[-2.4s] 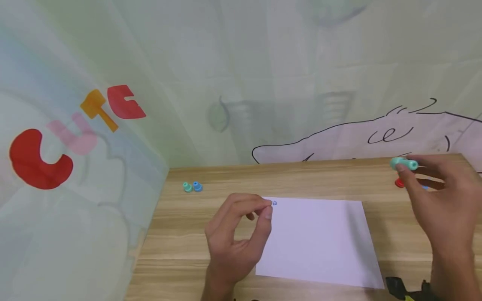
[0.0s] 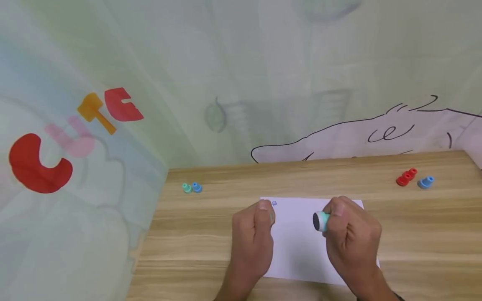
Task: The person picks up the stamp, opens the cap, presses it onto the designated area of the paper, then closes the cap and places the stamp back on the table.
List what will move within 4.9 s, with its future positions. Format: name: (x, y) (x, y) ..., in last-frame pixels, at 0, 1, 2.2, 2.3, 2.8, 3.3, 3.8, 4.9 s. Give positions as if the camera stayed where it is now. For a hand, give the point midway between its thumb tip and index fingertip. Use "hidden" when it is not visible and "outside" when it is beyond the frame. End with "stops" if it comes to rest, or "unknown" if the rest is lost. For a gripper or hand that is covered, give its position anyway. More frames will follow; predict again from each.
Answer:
mint green stamp: (322, 222) (301, 191) (283, 200) (282, 200) (282, 199) (282, 200) (295, 186) (304, 208)
mint green stamp cap: (272, 217) (253, 219) (246, 220) (245, 220) hidden hidden hidden (293, 210)
left hand: (258, 217) (239, 210) (231, 210) (231, 210) (236, 209) (233, 209) (242, 207) (285, 209)
right hand: (316, 211) (289, 189) (271, 201) (271, 201) (272, 199) (272, 200) (285, 186) (299, 209)

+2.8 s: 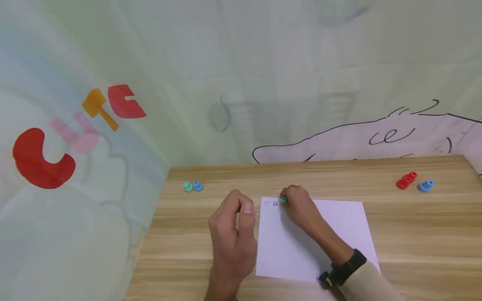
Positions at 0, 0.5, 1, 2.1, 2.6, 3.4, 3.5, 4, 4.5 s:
mint green stamp: (283, 200) (283, 201) (298, 186) (308, 207) (306, 211) (307, 217) (306, 215) (300, 213) (296, 209)
mint green stamp cap: hidden hidden hidden (298, 209) (295, 212) (297, 219) (296, 217) (294, 214) (298, 214)
left hand: (240, 208) (238, 207) (246, 205) (290, 208) (290, 212) (290, 223) (290, 221) (289, 216) (286, 213)
right hand: (273, 199) (273, 200) (288, 186) (303, 209) (299, 212) (298, 216) (297, 213) (294, 208) (291, 209)

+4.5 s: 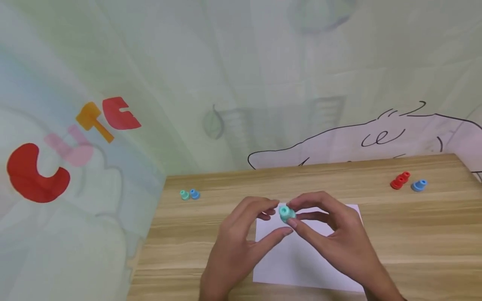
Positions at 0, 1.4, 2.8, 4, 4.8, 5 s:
mint green stamp: (286, 213) (202, 184) hidden (202, 188) stops
mint green stamp cap: (288, 218) (206, 186) hidden (203, 191) stops
left hand: (276, 217) (194, 183) (201, 180) (256, 216) stops
right hand: (281, 213) (295, 198) (298, 196) (290, 198) (386, 170) (389, 178)

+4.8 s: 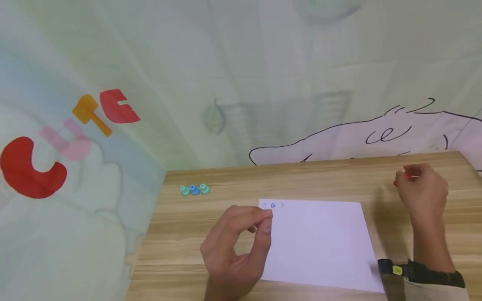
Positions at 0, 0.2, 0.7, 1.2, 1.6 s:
red stamp: (397, 182) (400, 180) (400, 179) (388, 168) (329, 180)
red stamp cap: (395, 183) (396, 184) (395, 183) (381, 170) (320, 183)
left hand: (259, 217) (257, 217) (255, 215) (257, 213) (267, 206)
right hand: (391, 168) (393, 176) (393, 179) (380, 167) (329, 177)

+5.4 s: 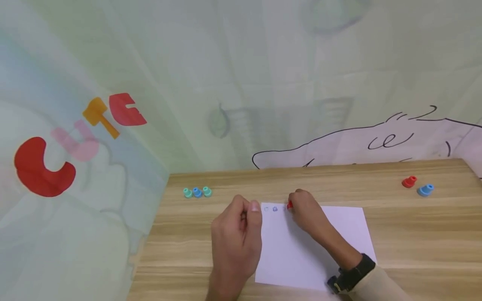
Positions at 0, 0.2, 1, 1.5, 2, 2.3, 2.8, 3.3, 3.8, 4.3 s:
red stamp: (290, 204) (290, 205) (306, 190) (304, 202) (301, 208) (302, 210) (297, 216) (293, 218) (301, 220) (295, 216)
red stamp cap: hidden hidden (260, 210) (286, 206) (288, 209) (289, 211) (289, 216) (286, 218) (292, 220) (294, 220)
left hand: (246, 210) (248, 210) (255, 207) (279, 205) (282, 209) (282, 212) (281, 220) (279, 222) (285, 224) (284, 218)
right hand: (283, 206) (283, 206) (292, 189) (296, 203) (293, 210) (290, 212) (290, 219) (288, 223) (295, 219) (289, 214)

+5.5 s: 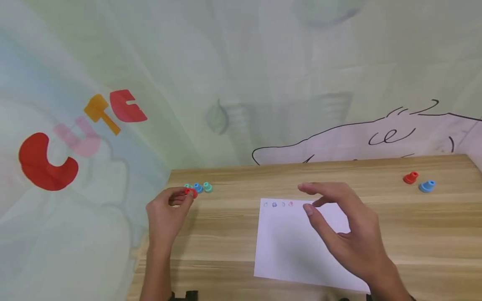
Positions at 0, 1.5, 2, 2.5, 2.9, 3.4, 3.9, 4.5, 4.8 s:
red stamp: (191, 192) (183, 200) stops
red stamp cap: (194, 194) hidden (182, 203) stops
blue stamp: (427, 186) (427, 186) (427, 186) (427, 186) (427, 186) (427, 186) (421, 186) (285, 200) (282, 208)
left hand: (183, 191) (228, 188) (260, 221) (254, 222) (250, 226) (247, 227) (248, 223) (272, 209) (279, 207)
right hand: (296, 195) (304, 193) (304, 191) (326, 179) (404, 162) (416, 182) (419, 178) (332, 184) (297, 203)

